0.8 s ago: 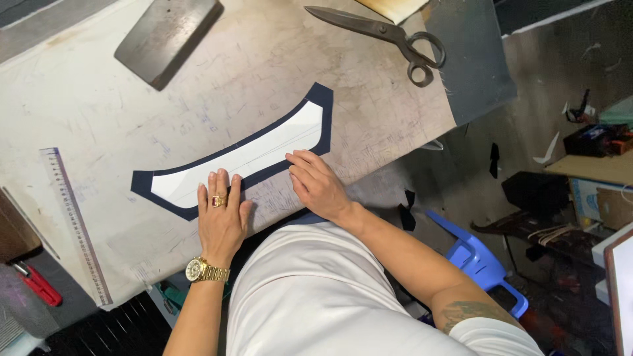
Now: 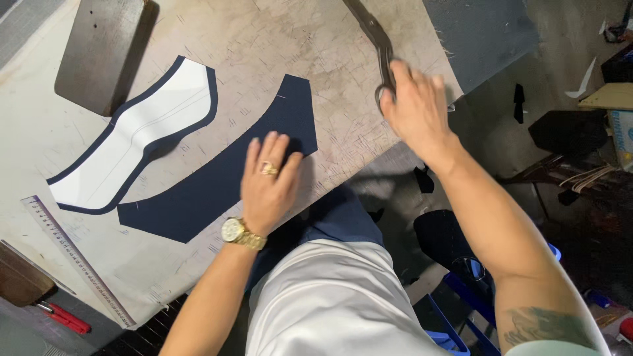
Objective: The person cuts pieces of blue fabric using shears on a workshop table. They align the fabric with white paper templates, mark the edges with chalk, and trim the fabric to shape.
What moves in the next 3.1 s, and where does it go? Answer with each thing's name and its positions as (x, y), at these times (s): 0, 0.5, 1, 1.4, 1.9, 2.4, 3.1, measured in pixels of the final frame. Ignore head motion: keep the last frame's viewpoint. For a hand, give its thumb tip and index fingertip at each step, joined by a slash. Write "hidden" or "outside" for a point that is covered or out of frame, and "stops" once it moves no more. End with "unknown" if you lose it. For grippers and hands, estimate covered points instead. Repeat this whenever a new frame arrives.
large metal tailor's shears: (382, 47) (330, 160) (312, 162) (314, 164) (312, 165) (421, 114) (373, 49)
plain navy fabric collar piece: (229, 178) (227, 170) (227, 170) (227, 170) (227, 170) (222, 179) (249, 163)
left hand: (291, 164)/(294, 152) (307, 145)/(306, 132) (308, 145)/(306, 132) (307, 145)/(307, 132) (308, 146)/(307, 132) (321, 164)/(327, 147) (177, 218)/(150, 218)
right hand: (383, 93)/(390, 68) (330, 206)/(324, 201) (312, 207)/(310, 202) (310, 205)/(309, 203) (313, 203)/(307, 203) (405, 153)/(417, 147) (317, 109)/(322, 82)

